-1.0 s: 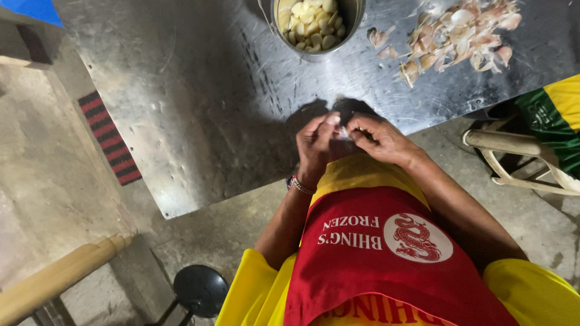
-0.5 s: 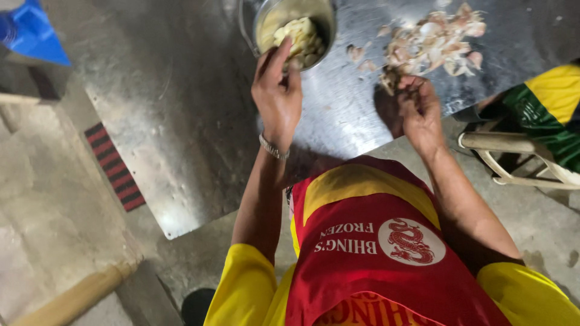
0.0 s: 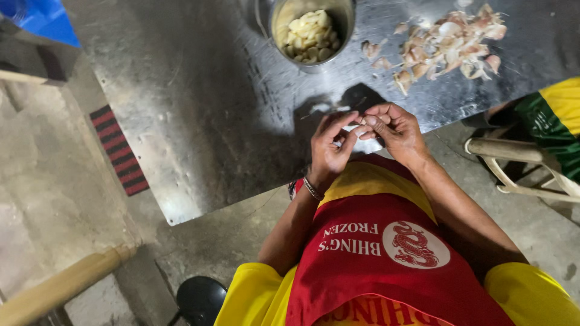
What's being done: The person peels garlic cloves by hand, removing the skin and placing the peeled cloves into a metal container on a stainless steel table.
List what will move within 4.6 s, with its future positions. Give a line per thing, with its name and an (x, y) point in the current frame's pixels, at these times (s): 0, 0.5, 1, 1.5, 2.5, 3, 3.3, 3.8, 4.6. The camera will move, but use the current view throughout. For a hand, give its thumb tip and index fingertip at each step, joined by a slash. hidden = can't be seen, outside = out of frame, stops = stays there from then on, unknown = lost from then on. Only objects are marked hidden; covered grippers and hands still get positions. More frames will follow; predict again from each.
small garlic clove: (362, 122) (351, 131) (352, 129) (352, 133) (356, 122) (351, 120) (348, 125) (355, 126) (354, 128)
left hand: (356, 131)/(355, 114) (350, 133)/(350, 120) (343, 133)/(348, 124) (345, 137)/(350, 132) (355, 129)/(355, 115) (341, 123)/(344, 115) (346, 127)/(346, 118) (351, 131)/(351, 125) (348, 134)/(348, 129)
right hand: (371, 119)/(366, 113) (360, 127)/(356, 118) (362, 132)/(357, 117) (361, 137)/(357, 126) (362, 123)/(362, 112) (368, 122)/(359, 119) (359, 128)/(358, 116) (359, 124)/(355, 124) (359, 128)/(354, 128)

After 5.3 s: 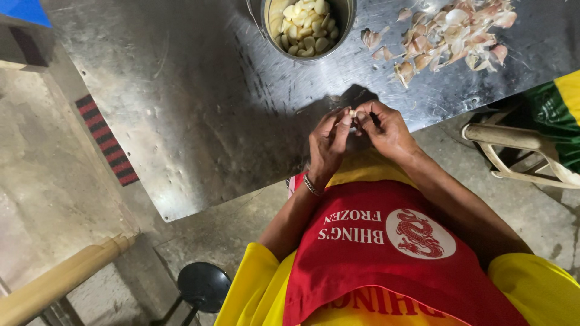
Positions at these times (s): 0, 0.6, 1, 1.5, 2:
small garlic clove: (353, 113) (347, 113) (340, 107) hidden hidden
pile of garlic skins and cloves: (456, 34) (456, 34) (456, 34) (465, 30) (437, 21)
left hand: (346, 120)/(348, 111) (335, 113)/(345, 111) (336, 104)/(342, 105) outside (338, 106)/(332, 83)
right hand: (359, 118)/(355, 115) (365, 114)/(362, 115) (425, 73)/(428, 79) (466, 64)/(514, 35) (443, 42)/(447, 23)

